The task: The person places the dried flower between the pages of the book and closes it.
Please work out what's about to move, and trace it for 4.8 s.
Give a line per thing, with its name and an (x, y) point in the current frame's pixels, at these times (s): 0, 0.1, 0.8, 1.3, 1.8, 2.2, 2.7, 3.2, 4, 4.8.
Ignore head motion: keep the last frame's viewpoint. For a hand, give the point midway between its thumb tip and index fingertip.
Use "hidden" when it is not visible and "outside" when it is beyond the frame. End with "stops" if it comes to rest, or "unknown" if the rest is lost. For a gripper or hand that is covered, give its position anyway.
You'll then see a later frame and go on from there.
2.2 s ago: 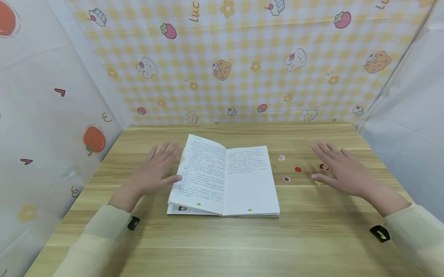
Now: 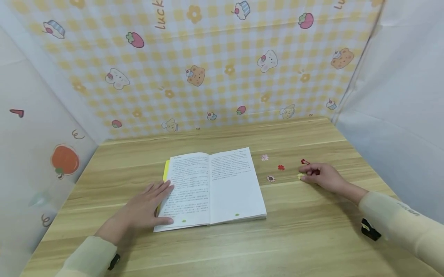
yellow dried flower: (301, 176) (301, 176) (301, 177) (301, 176) (289, 171) (270, 166) (242, 172) (224, 182) (214, 188) (214, 189)
right hand: (300, 175) (300, 175) (300, 177) (301, 176) (288, 169) (269, 166) (240, 174) (222, 183) (210, 192) (219, 175)

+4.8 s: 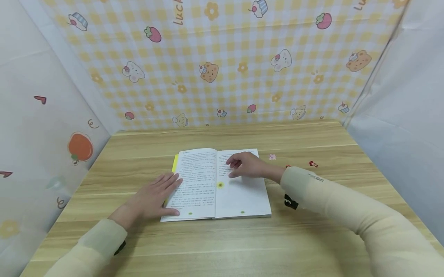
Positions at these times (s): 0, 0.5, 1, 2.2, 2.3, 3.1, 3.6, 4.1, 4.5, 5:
right hand: (226, 172) (242, 160) (247, 156) (247, 152) (247, 149) (242, 158) (220, 181) (206, 197) (203, 202) (201, 204)

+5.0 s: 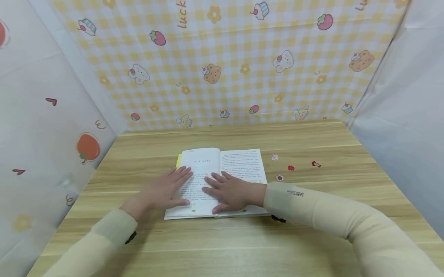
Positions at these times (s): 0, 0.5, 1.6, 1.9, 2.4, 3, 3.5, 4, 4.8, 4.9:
right hand: (204, 202) (204, 201) (263, 173) (276, 171) (279, 177) stops

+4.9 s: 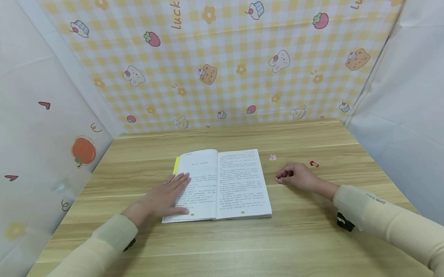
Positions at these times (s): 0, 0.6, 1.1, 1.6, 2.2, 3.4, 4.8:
round pink dried flower with dark center: (278, 179) (280, 180) (278, 177) (263, 169) (235, 172) (224, 181) (222, 181)
right hand: (276, 181) (277, 180) (276, 175) (260, 167) (231, 172) (219, 182) (245, 155)

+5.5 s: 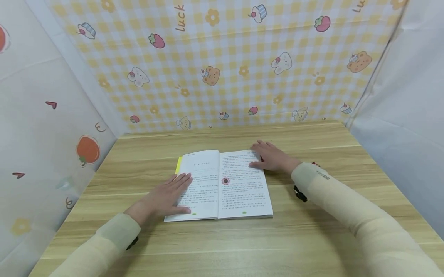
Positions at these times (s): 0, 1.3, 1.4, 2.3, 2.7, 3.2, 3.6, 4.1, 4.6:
right hand: (248, 156) (239, 164) (234, 168) (211, 200) unknown

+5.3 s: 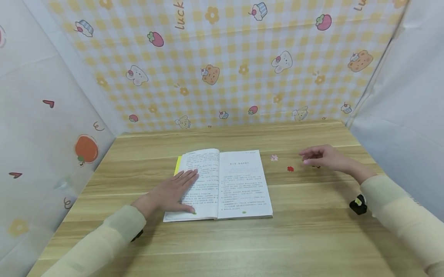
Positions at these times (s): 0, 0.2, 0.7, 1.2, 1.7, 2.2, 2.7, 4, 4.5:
dark red dried flower with stem: (316, 165) (316, 165) (315, 164) (315, 164) (315, 164) (315, 164) (306, 160) (241, 175) (228, 179)
right hand: (300, 158) (310, 157) (315, 160) (312, 162) (312, 163) (313, 161) (304, 159) (238, 173) (225, 176)

